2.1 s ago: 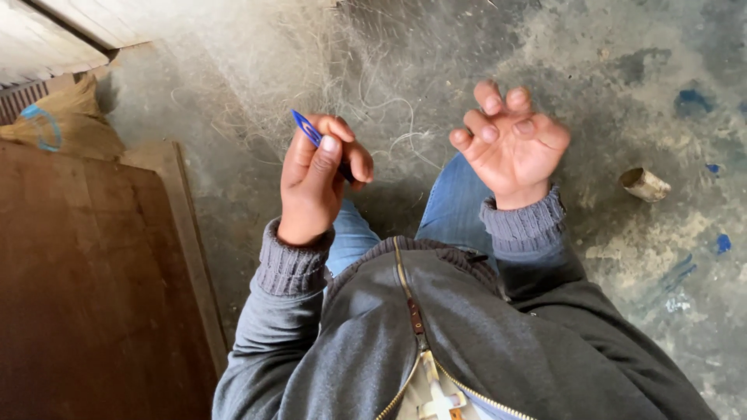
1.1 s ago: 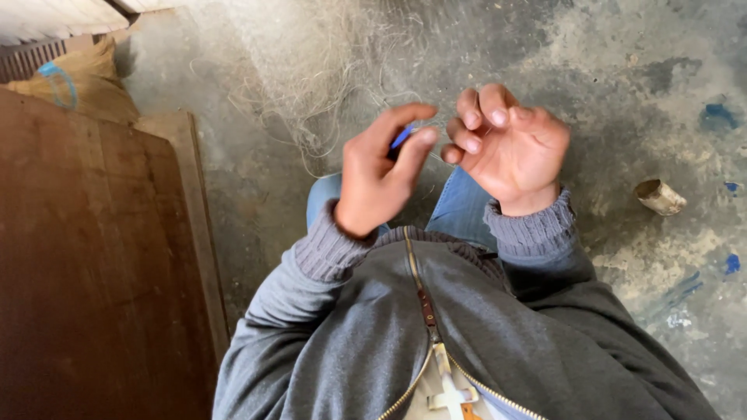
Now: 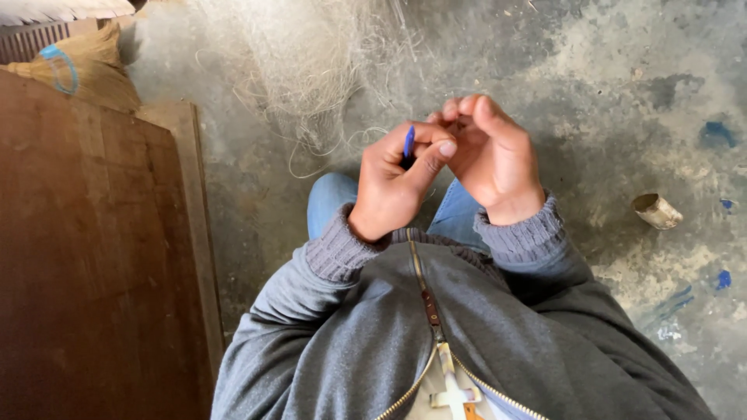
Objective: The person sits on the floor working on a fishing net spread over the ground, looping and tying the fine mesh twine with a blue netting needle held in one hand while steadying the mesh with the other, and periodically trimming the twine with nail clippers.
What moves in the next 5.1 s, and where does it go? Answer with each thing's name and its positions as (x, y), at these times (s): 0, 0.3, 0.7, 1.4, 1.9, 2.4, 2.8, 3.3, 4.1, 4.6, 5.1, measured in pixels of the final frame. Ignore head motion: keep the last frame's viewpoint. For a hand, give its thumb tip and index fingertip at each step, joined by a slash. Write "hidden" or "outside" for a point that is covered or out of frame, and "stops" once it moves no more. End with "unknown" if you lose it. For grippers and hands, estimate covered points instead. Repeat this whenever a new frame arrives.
blue netting needle: (407, 148) (413, 152) (420, 159) (413, 132) (410, 166) (420, 143) (446, 126) (418, 63) (386, 138) (369, 163) (385, 196)
translucent white fishing net: (317, 64) (312, 66) (317, 65) (298, 70) (302, 56) (310, 57) (311, 56) (310, 53) (323, 37) (315, 48) (313, 52)
left hand: (453, 142)/(450, 141) (456, 150)/(455, 146) (451, 143)/(460, 139) (439, 129)/(463, 115) (437, 160)/(467, 151) (451, 133)/(461, 109) (477, 127)/(476, 132) (468, 64)/(449, 6) (419, 146)/(425, 146) (402, 170)/(411, 164) (421, 199)/(406, 146)
right hand: (485, 106)/(465, 108) (512, 108)/(491, 103) (481, 134)/(388, 121) (541, 121)/(516, 143) (572, 99)/(541, 97) (554, 115)/(526, 127) (538, 129)/(515, 132) (592, 166)/(563, 179) (629, 140)/(578, 151) (589, 199)/(547, 179) (598, 198)/(552, 188)

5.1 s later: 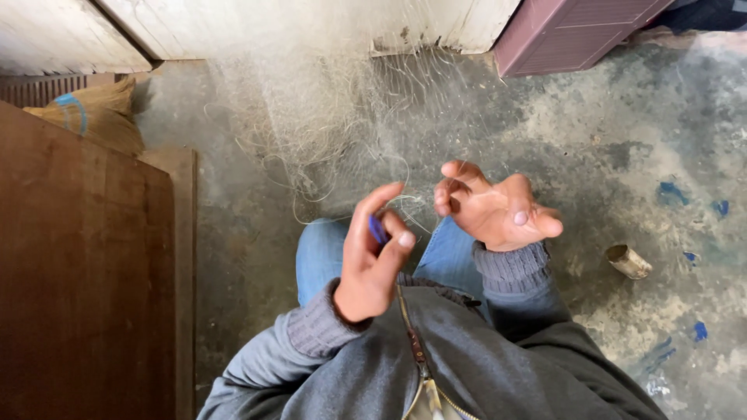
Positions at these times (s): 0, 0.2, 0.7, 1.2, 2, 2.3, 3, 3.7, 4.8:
blue netting needle: (378, 231) (426, 293) (402, 310) (450, 283) (421, 158) (463, 180) (289, 310) (465, 229) (484, 262)
translucent white fishing net: (321, 107) (325, 107) (337, 109) (325, 109) (315, 108) (317, 105) (324, 115) (306, 124) (330, 119)
left hand: (410, 234)/(397, 187) (443, 309)/(445, 252) (393, 294)/(422, 282) (433, 292)/(460, 278) (400, 156)/(400, 159) (444, 174)/(440, 172) (307, 312)/(310, 307) (466, 221)/(471, 209) (488, 267)/(493, 231)
right hand: (563, 234)/(524, 225) (564, 237)/(521, 227) (580, 234)/(546, 225) (554, 216)/(538, 212) (592, 268)/(541, 249) (595, 266)/(542, 251) (579, 241)/(543, 231) (568, 261)/(532, 242) (522, 231)/(529, 211)

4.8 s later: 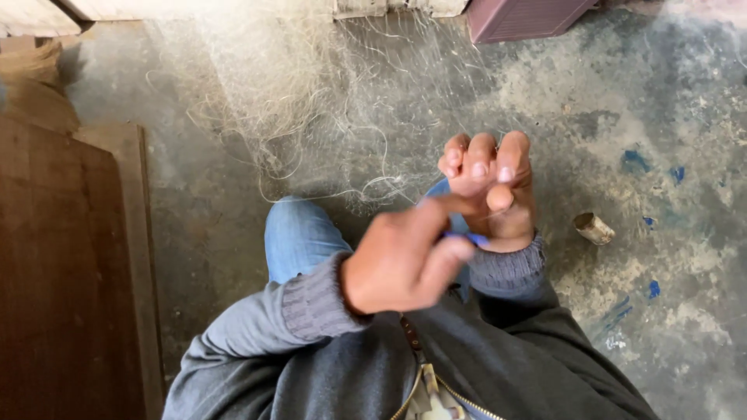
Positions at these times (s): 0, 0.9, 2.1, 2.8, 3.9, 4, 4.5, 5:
blue netting needle: (462, 238) (453, 217) (378, 189) (428, 256) (439, 262) (439, 261) (440, 252) (439, 253)
translucent white fishing net: (286, 82) (287, 82) (299, 76) stops
left hand: (466, 244)/(470, 205) (457, 223)/(463, 203) (394, 204)/(386, 181) (423, 247)/(448, 244) (435, 252)/(461, 249) (435, 250)/(461, 247) (437, 243)/(463, 240) (439, 245)/(457, 242)
right hand: (501, 204)/(508, 182) (496, 190)/(504, 178) (561, 193)/(524, 190) (553, 189)/(508, 189) (553, 187)/(515, 189) (553, 186)/(515, 188) (547, 189)/(506, 195) (543, 189)/(503, 197)

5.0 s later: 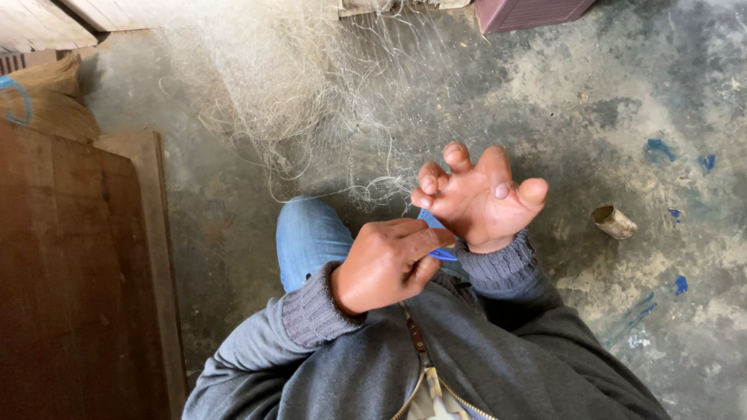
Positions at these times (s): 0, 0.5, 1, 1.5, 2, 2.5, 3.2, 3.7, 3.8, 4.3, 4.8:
blue netting needle: (439, 254) (363, 279) (427, 316) (458, 278) (434, 302) (308, 238) (417, 338) (394, 309) (419, 316) (484, 275) (414, 154)
translucent white fishing net: (292, 82) (291, 81) (287, 82) (288, 83) (293, 82) (289, 81) (291, 83) (298, 80) (293, 80) (281, 81) (269, 85)
left hand: (438, 246)/(457, 243) (408, 284)/(424, 277) (438, 316)/(460, 297) (461, 268)/(464, 260) (454, 296)/(481, 308) (369, 260)/(383, 269) (444, 335)/(472, 339) (427, 306)/(448, 313) (435, 316)/(467, 313) (457, 278)/(500, 254) (392, 161)/(398, 151)
right hand: (544, 187)/(502, 197) (552, 194)/(520, 202) (550, 200)/(519, 207) (547, 206)/(509, 211) (554, 202)/(512, 206) (557, 207)/(515, 211) (563, 209)/(525, 217) (534, 200)/(506, 200) (497, 198)/(497, 188) (495, 147)/(492, 158) (483, 138)/(490, 152)

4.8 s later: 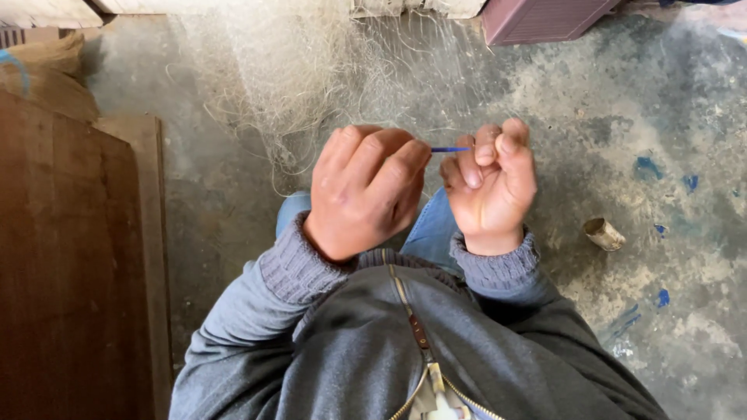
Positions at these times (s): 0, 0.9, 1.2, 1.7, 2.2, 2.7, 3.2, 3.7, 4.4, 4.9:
blue netting needle: (441, 149) (317, 207) (287, 162) (484, 261) (450, 149) (474, 171) (411, 225) (329, 227) (439, 323) (493, 370)
left hand: (418, 155)/(425, 146) (318, 209)/(324, 193) (302, 174)/(286, 150) (472, 270)/(484, 252) (429, 157)/(444, 146) (458, 178)/(463, 155) (414, 238)/(426, 218) (367, 230)/(371, 229) (480, 411)/(532, 399) (539, 325)/(512, 322)
right hand: (501, 141)/(506, 155) (492, 148)/(486, 172) (503, 149)/(496, 167) (494, 175)/(498, 173) (524, 154)/(497, 169) (497, 147)/(483, 166) (518, 155)/(504, 167) (532, 139)/(511, 162) (542, 132)/(517, 155) (529, 105)/(505, 125)

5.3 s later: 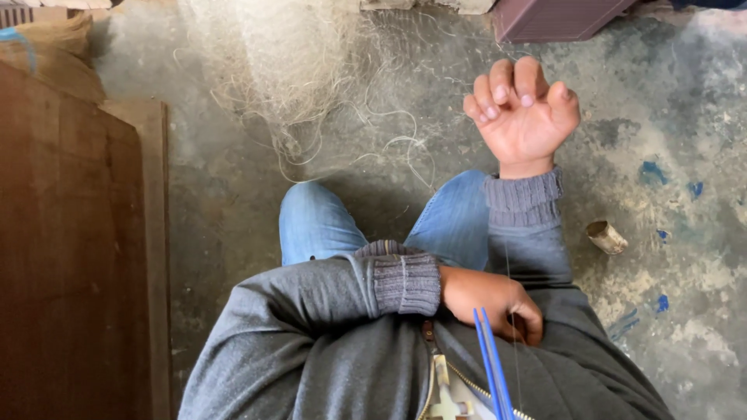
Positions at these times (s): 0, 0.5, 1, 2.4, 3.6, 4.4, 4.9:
silver nail clippers: hidden (524, 306) (406, 324) (451, 151) (450, 145) hidden hidden
translucent white fishing net: (303, 68) (300, 67) (312, 58) (317, 60) (325, 55) (310, 62) (297, 37)
left hand: (522, 346)/(531, 350) (516, 282)/(522, 284) (396, 327)/(440, 329) (441, 130)/(462, 149) (447, 130)/(458, 150) (508, 338)/(490, 326) (459, 336)/(479, 323)
right hand: (555, 87)/(528, 105) (546, 73)/(524, 95) (572, 110)/(539, 125) (467, 129)/(508, 139) (453, 141)/(498, 143) (556, 87)/(517, 118) (520, 144)/(471, 156)

